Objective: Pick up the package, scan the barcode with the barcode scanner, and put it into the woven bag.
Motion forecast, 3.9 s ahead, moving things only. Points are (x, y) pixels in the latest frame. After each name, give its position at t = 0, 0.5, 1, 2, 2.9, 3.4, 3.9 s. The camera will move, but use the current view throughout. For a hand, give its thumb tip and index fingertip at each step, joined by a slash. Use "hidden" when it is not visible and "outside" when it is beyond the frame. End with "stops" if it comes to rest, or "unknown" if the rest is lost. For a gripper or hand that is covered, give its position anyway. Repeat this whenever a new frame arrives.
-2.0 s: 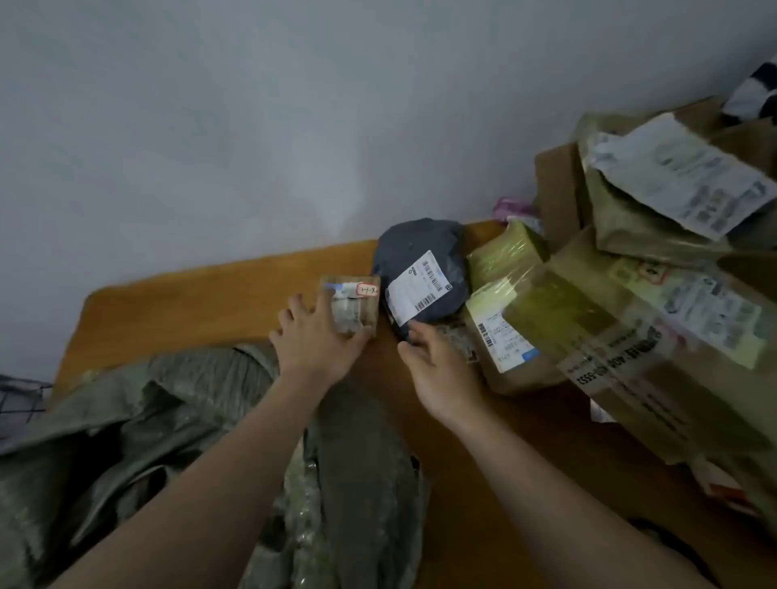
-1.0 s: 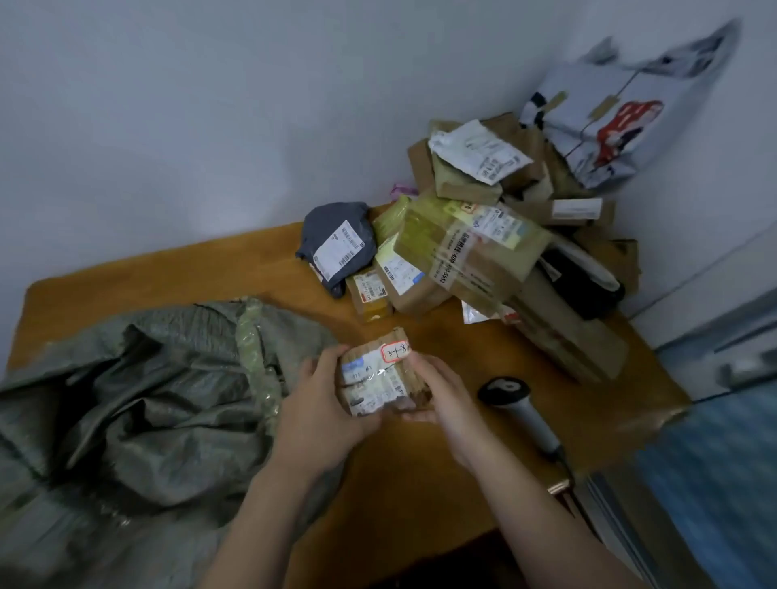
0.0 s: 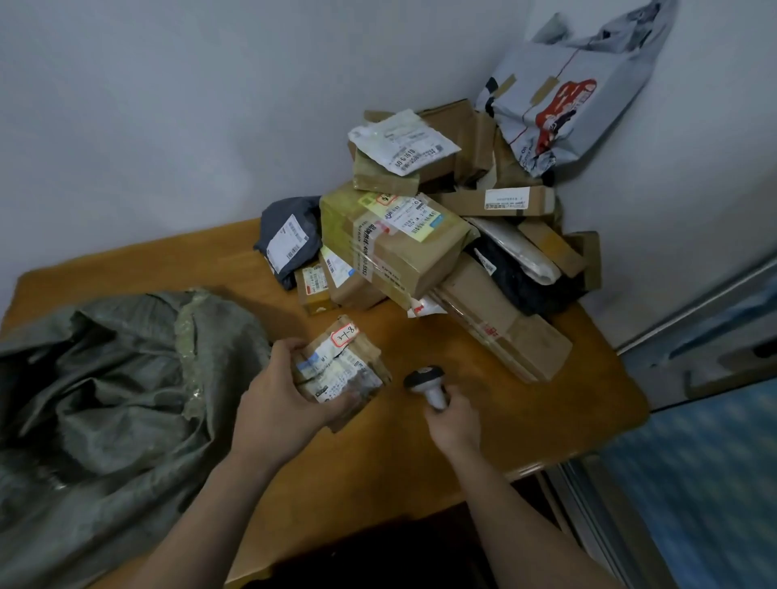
small brown cardboard box: (340, 368) (212, 327) (127, 307) (109, 298) (99, 299) (80, 298) (82, 298)
handheld barcode scanner: (429, 385) (339, 316) (287, 271) (255, 263) (244, 287) (209, 302) (205, 304)
left hand: (354, 396)/(307, 344) (200, 329)/(174, 320) (79, 312)/(128, 321) (137, 339)/(70, 293) (103, 324)/(46, 289) (91, 321)/(33, 286) (92, 325)/(37, 293)
right hand: (430, 406)/(432, 398) (281, 339)/(290, 326) (170, 316)/(185, 290) (133, 292)/(163, 271) (126, 315)/(139, 319) (71, 346)/(86, 364) (67, 341)/(78, 365)

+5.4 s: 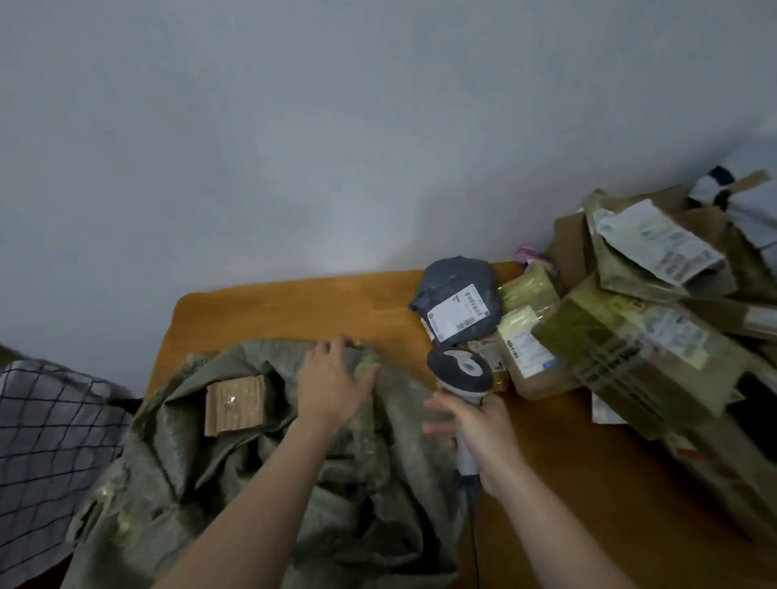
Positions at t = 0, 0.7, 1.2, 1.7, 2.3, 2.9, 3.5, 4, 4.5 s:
handheld barcode scanner: (463, 383) (534, 374) (527, 375) (531, 410) (508, 500) (510, 542) (515, 542) (511, 523) (497, 522)
dark gray mailer with large white label: (458, 307) (471, 303) (472, 324) (442, 433) (408, 515) (425, 482) (401, 463) (398, 450) (390, 468)
left hand: (379, 363)/(351, 345) (465, 318)/(459, 327) (444, 330)/(432, 350) (405, 409)/(392, 380) (422, 535)/(382, 463) (410, 520)/(375, 439) (351, 474)/(378, 407) (353, 458)/(375, 392) (337, 412)/(368, 412)
right hand: (434, 396)/(433, 390) (522, 393)/(518, 402) (508, 399)/(511, 400) (496, 425)/(505, 404) (464, 500)/(479, 490) (486, 586)/outside (472, 581)/outside (469, 562)/outside (459, 558)/outside

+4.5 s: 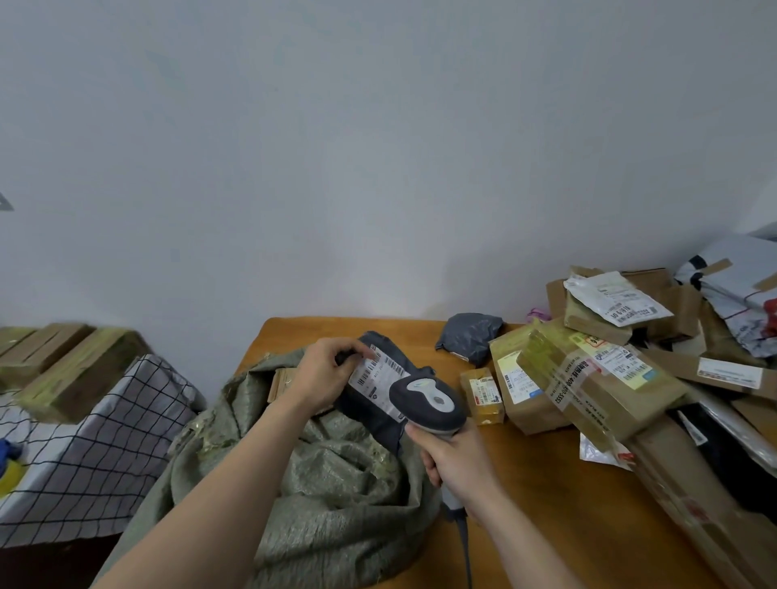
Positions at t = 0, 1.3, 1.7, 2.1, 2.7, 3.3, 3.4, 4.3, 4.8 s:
handheld barcode scanner: (430, 408) (399, 416) (398, 410) (399, 396) (378, 390) (396, 392) (405, 394) (533, 463) (543, 449)
dark gray mailer with large white label: (379, 385) (355, 402) (355, 400) (326, 368) (325, 382) (346, 402) (347, 392) (351, 417) (351, 417)
small yellow-taped box: (483, 396) (483, 396) (483, 396) (483, 396) (483, 396) (483, 396) (483, 396) (475, 391) (495, 420)
left hand: (355, 354)/(372, 353) (343, 351)/(371, 353) (343, 352)/(372, 353) (298, 350)/(301, 333) (317, 392)/(314, 387) (352, 406)/(344, 402) (375, 406)/(364, 401) (489, 439)/(494, 399) (510, 459)/(499, 406)
right hand: (406, 427)/(421, 455) (376, 439)/(376, 432) (374, 434)/(381, 426) (378, 414)/(385, 436) (359, 405)/(364, 425) (377, 403)/(379, 416) (387, 405)/(389, 415) (508, 468)/(514, 492) (521, 455)/(523, 472)

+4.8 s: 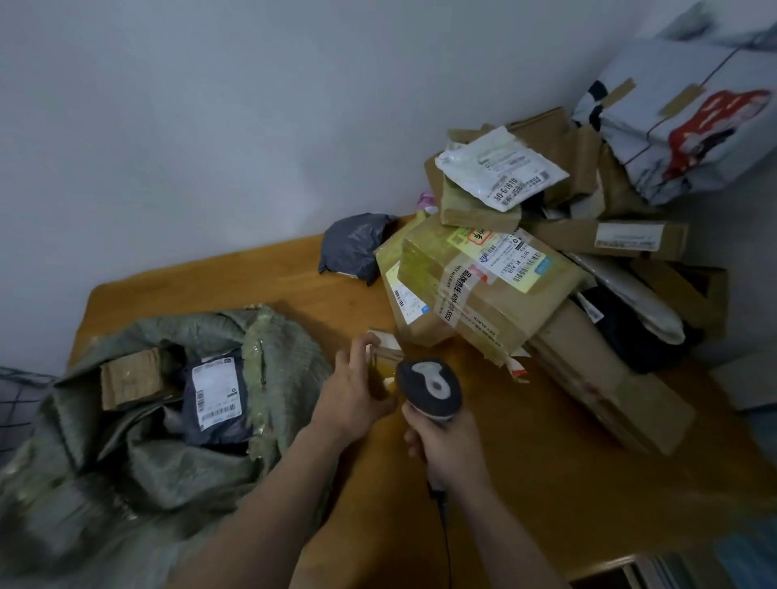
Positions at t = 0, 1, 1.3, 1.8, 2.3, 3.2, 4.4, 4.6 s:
handheld barcode scanner: (429, 392) (360, 405) (323, 427) (304, 420) (281, 419) (225, 443) (176, 444) (158, 441)
small yellow-taped box: (384, 355) (273, 419) (261, 433) (231, 413) (221, 371) (201, 361) (178, 380) (171, 375)
left hand: (400, 403)/(379, 345) (243, 456)/(221, 437) (200, 432)/(241, 471) (191, 421)/(156, 404) (209, 445)/(147, 377) (192, 418)/(125, 364) (158, 436)/(99, 389) (155, 427)/(90, 381)
right hand: (403, 408)/(407, 428) (313, 424)/(329, 394) (276, 444)/(309, 414) (258, 433)/(284, 409) (238, 455)/(248, 436) (191, 489)/(212, 498) (152, 484)/(168, 500) (135, 482)/(146, 490)

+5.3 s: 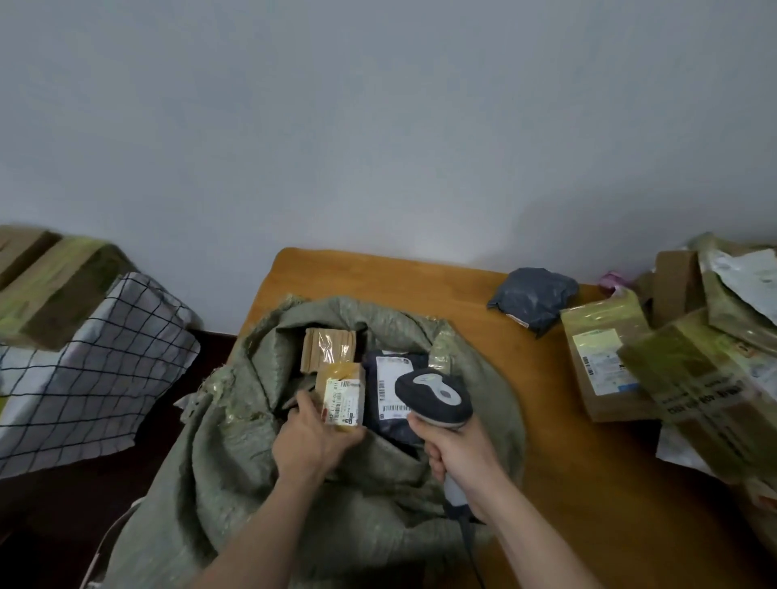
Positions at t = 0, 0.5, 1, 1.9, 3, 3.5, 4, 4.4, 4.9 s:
handheld barcode scanner: (435, 402) (442, 425) (574, 385) (592, 408) (611, 498) (684, 525) (730, 509) (723, 493) (677, 458)
crumpled dark gray mailer: (533, 298) (533, 298) (533, 298) (533, 298) (508, 454) (524, 430) (547, 427) (517, 447) (519, 402)
left hand: (366, 426)/(314, 403) (384, 433)/(327, 410) (489, 354)/(462, 333) (552, 352)/(541, 328) (549, 464)/(542, 437) (511, 462)/(532, 425) (605, 516)/(660, 433) (585, 545)/(590, 391) (564, 445)/(583, 408)
right hand: (408, 419)/(419, 432) (414, 441)/(424, 459) (540, 387)/(553, 413) (568, 414)/(574, 418) (578, 496)/(553, 462) (661, 528)/(630, 478) (711, 520)/(678, 460) (698, 516)/(656, 448) (634, 465)/(637, 438)

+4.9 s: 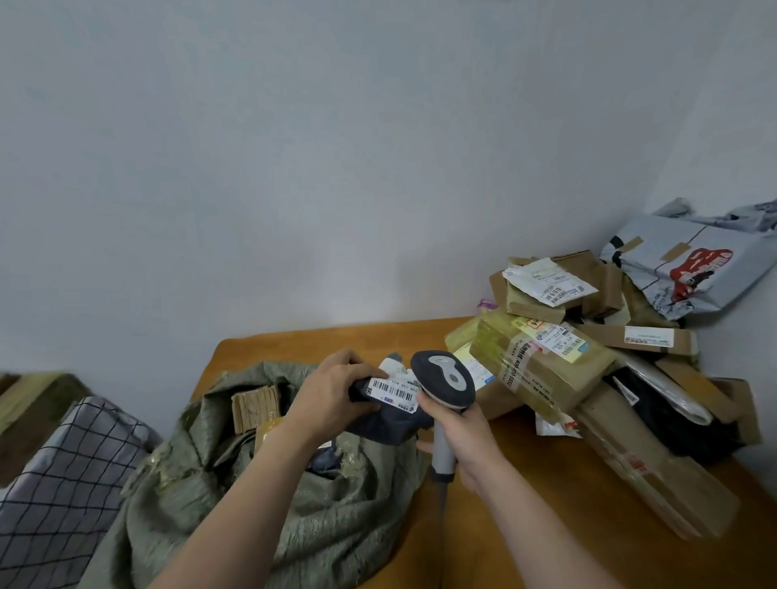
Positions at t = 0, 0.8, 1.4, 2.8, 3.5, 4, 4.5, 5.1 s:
handheld barcode scanner: (443, 389) (418, 397) (419, 390) (399, 400) (352, 406) (299, 430) (295, 433) (326, 433)
small yellow-taped box: (267, 434) (267, 434) (267, 434) (267, 434) (267, 434) (267, 434) (267, 434) (310, 437)
crumpled dark gray mailer: (388, 402) (397, 367) (374, 399) (345, 369) (288, 385) (227, 433) (276, 450) (282, 456)
left hand: (379, 402)/(386, 374) (390, 366)/(381, 369) (381, 372)/(383, 368) (343, 387)/(331, 354) (275, 396)/(253, 374) (209, 423)/(187, 416) (251, 436)/(247, 432) (284, 456)/(265, 440)
right hand: (413, 398)/(423, 385) (393, 399)/(394, 394) (390, 393)/(395, 384) (369, 414)/(387, 432) (322, 418)/(330, 433) (267, 442)/(288, 428) (269, 444)/(283, 435) (297, 438)/(322, 434)

